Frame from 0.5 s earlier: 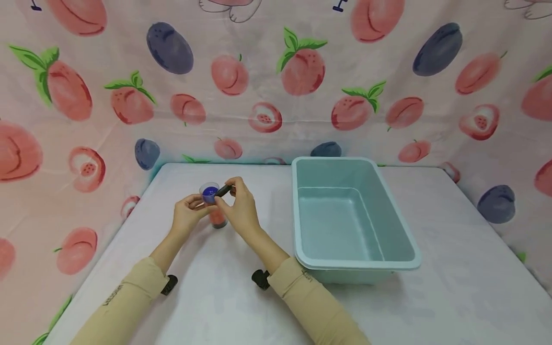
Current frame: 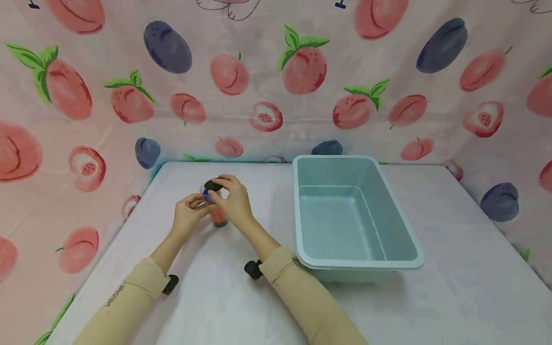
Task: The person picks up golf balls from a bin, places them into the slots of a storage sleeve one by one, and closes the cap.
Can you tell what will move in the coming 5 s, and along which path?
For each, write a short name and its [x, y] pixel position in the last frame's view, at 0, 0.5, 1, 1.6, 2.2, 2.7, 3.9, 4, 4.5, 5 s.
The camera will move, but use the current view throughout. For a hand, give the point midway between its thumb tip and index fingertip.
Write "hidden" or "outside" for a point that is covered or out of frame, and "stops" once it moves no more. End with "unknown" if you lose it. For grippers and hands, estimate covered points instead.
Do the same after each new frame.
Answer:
left hand: [216, 201] [214, 201] [216, 201] [216, 202] [216, 202] [215, 203] [209, 199] [209, 201] [202, 205] [202, 206]
right hand: [211, 186] [208, 187] [207, 188] [207, 187] [206, 189] [206, 193] [217, 197] [219, 197] stops

